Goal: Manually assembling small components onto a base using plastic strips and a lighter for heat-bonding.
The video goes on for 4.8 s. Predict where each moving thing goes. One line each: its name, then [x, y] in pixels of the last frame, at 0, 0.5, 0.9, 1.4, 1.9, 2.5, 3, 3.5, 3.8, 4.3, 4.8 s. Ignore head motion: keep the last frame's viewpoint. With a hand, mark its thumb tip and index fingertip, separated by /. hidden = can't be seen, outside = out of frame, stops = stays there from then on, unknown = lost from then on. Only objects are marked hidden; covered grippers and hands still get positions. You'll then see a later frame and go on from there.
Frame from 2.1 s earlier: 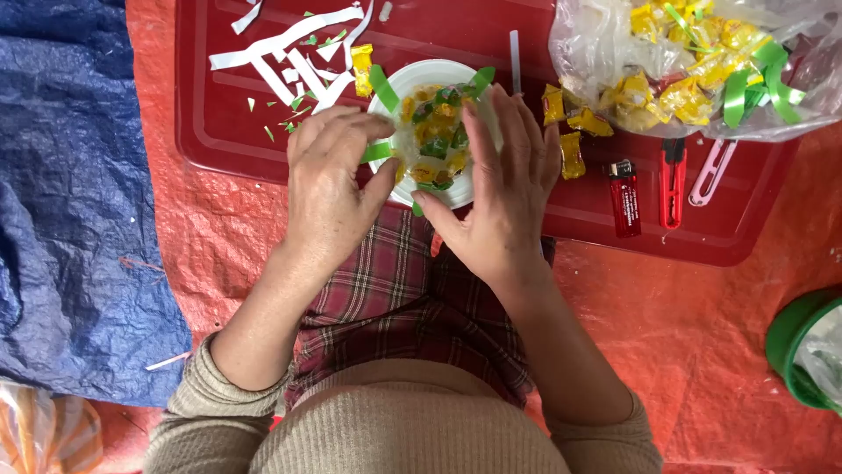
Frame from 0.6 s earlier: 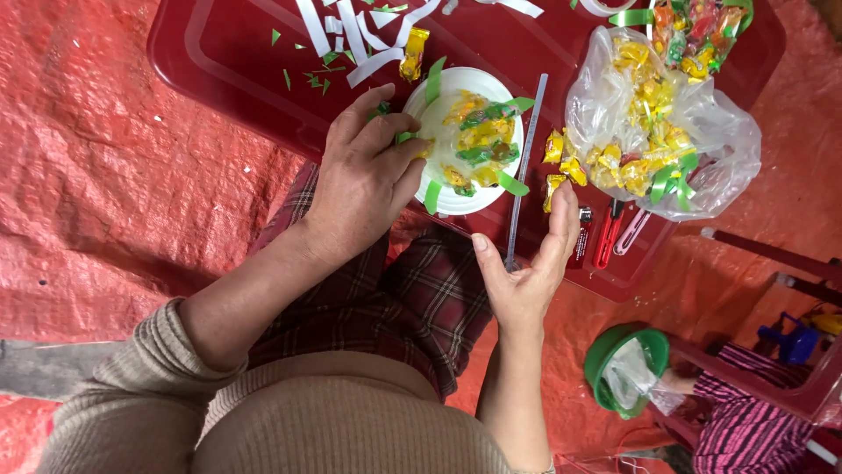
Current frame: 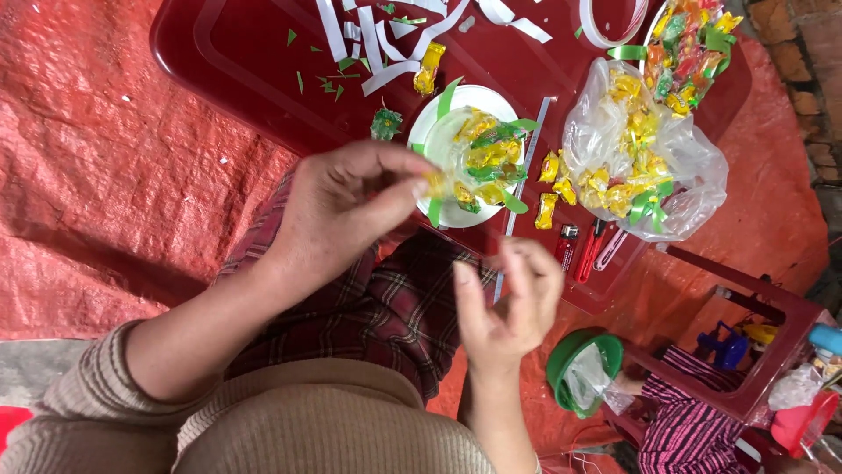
yellow wrapped candy: [435, 183] [449, 222] [443, 226] [435, 233] [430, 214] [459, 144] [456, 157] stops
left hand: [423, 195]/[434, 181] [425, 230]/[442, 204] [424, 250]/[447, 210] [429, 258]/[443, 215] [425, 234]/[434, 204] [452, 155]/[459, 127] [453, 158]/[462, 148] [452, 162]/[463, 142] [448, 168]/[460, 143] [454, 174]/[469, 138] [452, 168]/[460, 141]
right hand: [460, 261]/[506, 241] [452, 241]/[460, 220] [449, 249]/[441, 238] [431, 247]/[449, 242] [430, 249]/[461, 218] [570, 222]/[598, 202] [555, 188]/[557, 167] [517, 203]/[528, 170] [512, 210]/[532, 168] [497, 211]/[524, 165] [494, 210]/[524, 164]

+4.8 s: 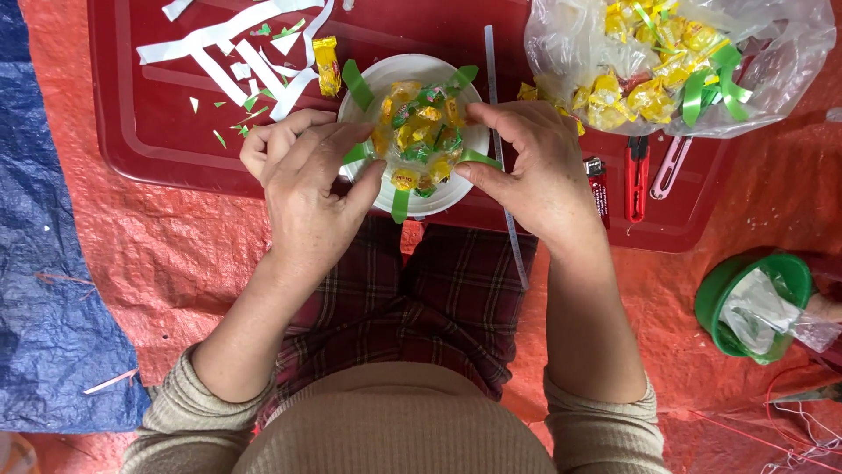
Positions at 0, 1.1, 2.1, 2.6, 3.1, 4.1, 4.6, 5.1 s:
yellow wrapped candy: [380, 138] [386, 142] [377, 149] [377, 146] [373, 146] [239, 136] [254, 144] [284, 110]
long translucent glue stick: [500, 158] [500, 158] [500, 158] [500, 158] [500, 158] [500, 158] [504, 138] [518, 129]
left hand: [381, 157]/[369, 128] [386, 157]/[375, 131] [379, 161]/[368, 136] [383, 158]/[373, 133] [369, 162]/[363, 131] [243, 157]/[221, 112] [267, 155]/[236, 122] [293, 122]/[275, 99]
right hand: [463, 175]/[469, 112] [459, 173]/[460, 116] [458, 175]/[460, 112] [457, 170]/[457, 113] [453, 169]/[457, 115] [536, 186]/[543, 171] [508, 190]/[512, 192] [517, 183]/[536, 171]

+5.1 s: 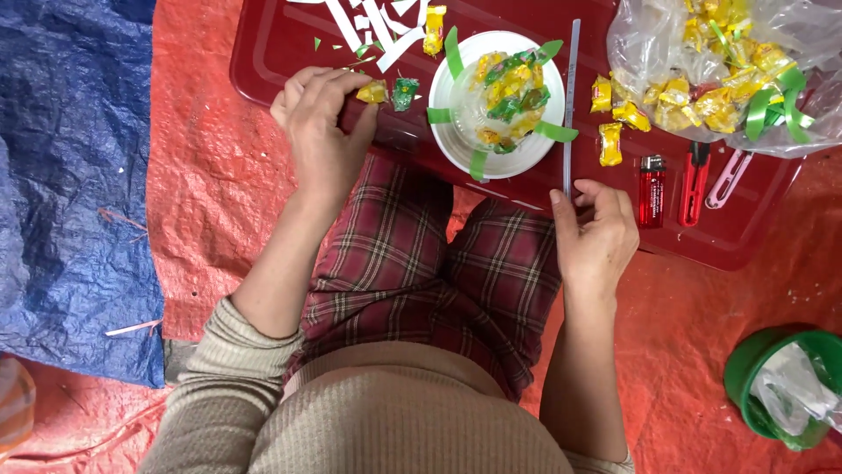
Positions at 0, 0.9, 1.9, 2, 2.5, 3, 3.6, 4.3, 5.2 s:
yellow wrapped candy: [372, 92] [363, 110] stops
long translucent glue stick: [568, 142] [613, 241] [343, 178] [344, 181] [293, 178] [242, 186] [241, 235] [249, 244] [245, 222]
red lighter: [651, 191] [651, 191] [651, 191] [651, 191] [640, 195] [501, 255] [466, 256] [466, 254] [618, 231]
left hand: [375, 106]/[369, 80] [542, 328]/[574, 316] [355, 189]/[357, 165] [334, 186]/[336, 161] [305, 189]/[304, 166] [287, 195]/[289, 175] [308, 232]/[303, 211] [315, 237]/[305, 219] [336, 186]/[322, 169]
right hand: [559, 195]/[579, 186] [587, 322]/[591, 306] [655, 231]/[672, 216] [648, 217]/[664, 202] [624, 196]/[659, 177] [493, 255]/[471, 241] [477, 235]/[447, 264] [477, 227]/[448, 262] [643, 228]/[616, 207]

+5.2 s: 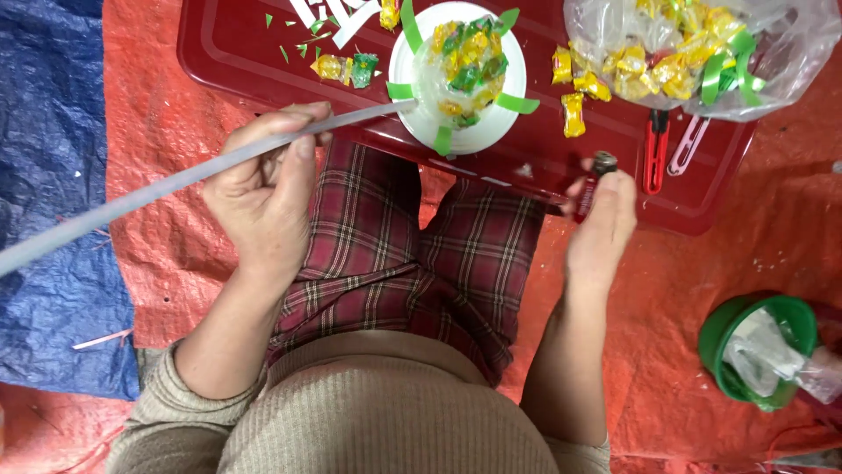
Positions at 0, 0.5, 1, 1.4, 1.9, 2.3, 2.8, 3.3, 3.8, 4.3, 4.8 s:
long translucent glue stick: [217, 165] [280, 183] [312, 198] [312, 217] [304, 225] [306, 240] [329, 250] [334, 240] [362, 251] [336, 241] [285, 228]
red lighter: [592, 186] [603, 154] [590, 171] stops
left hand: [312, 138]/[297, 118] [356, 131]/[346, 117] [364, 140]/[359, 131] [364, 157]/[359, 139] [364, 155]/[351, 139] [367, 161]/[351, 142] [373, 191]/[369, 167] [371, 169]/[367, 147] [389, 212]/[389, 183] [374, 184]/[372, 161] [347, 159]/[336, 142]
right hand: [615, 180]/[589, 164] [592, 149]/[620, 143] [561, 152]/[583, 120] [429, 179]/[509, 92] [419, 167]/[525, 74] [432, 149]/[524, 56] [438, 151]/[519, 57] [434, 150]/[516, 57] [443, 150]/[515, 58] [433, 151]/[516, 57] [430, 152]/[520, 50]

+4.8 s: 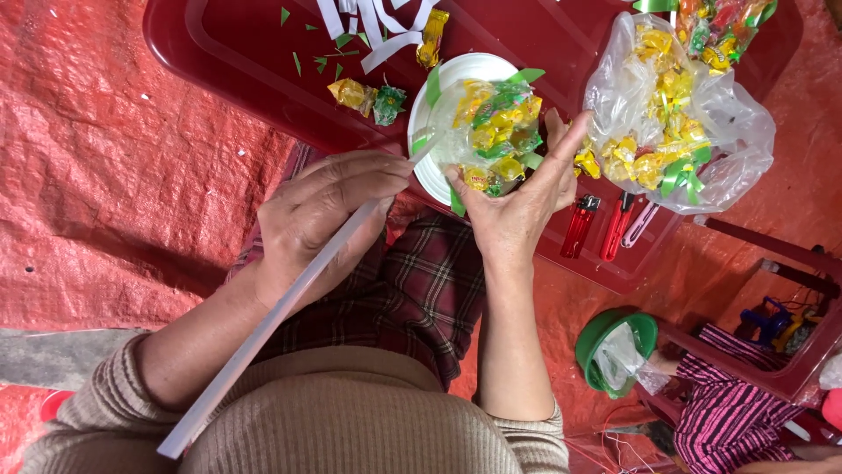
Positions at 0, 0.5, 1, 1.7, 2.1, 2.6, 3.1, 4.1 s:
long translucent glue stick: [313, 270] [332, 279] [334, 283] [351, 280] [397, 307] [585, 320] [691, 267] [582, 164]
left hand: [396, 199]/[394, 182] [403, 210]/[404, 191] [404, 210]/[404, 190] [404, 207]/[395, 192] [434, 219]/[419, 197] [442, 221]/[457, 216] [431, 202]/[453, 191] [350, 107]/[351, 62]
right hand: [444, 173]/[583, 119] [445, 163]/[583, 117] [442, 157]/[525, 122] [417, 192]/[474, 146] [418, 190]/[415, 171] [461, 171]/[485, 168] [552, 178]/[546, 158] [543, 220]/[566, 206]

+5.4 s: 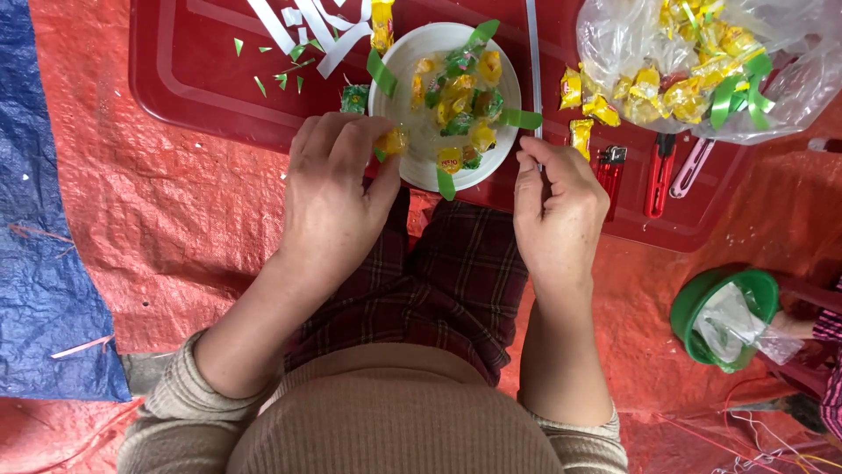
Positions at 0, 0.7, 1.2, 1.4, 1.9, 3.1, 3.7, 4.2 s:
yellow wrapped candy: [391, 140] [397, 133] [402, 130] stops
yellow wrapped candy: [489, 67] [489, 67] [489, 67] [489, 67] [489, 67] [488, 74] [492, 77] [477, 86]
left hand: [393, 148]/[388, 128] [390, 155]/[386, 125] [401, 149]/[395, 113] [404, 145]/[399, 112] [395, 139]/[390, 109] stops
right hand: [531, 155]/[525, 139] [532, 87]/[529, 61] [497, 75]/[499, 50] [494, 85]/[492, 58] [490, 90]/[488, 63] [492, 79]/[491, 67] [505, 87]/[516, 88] [490, 111]/[492, 95]

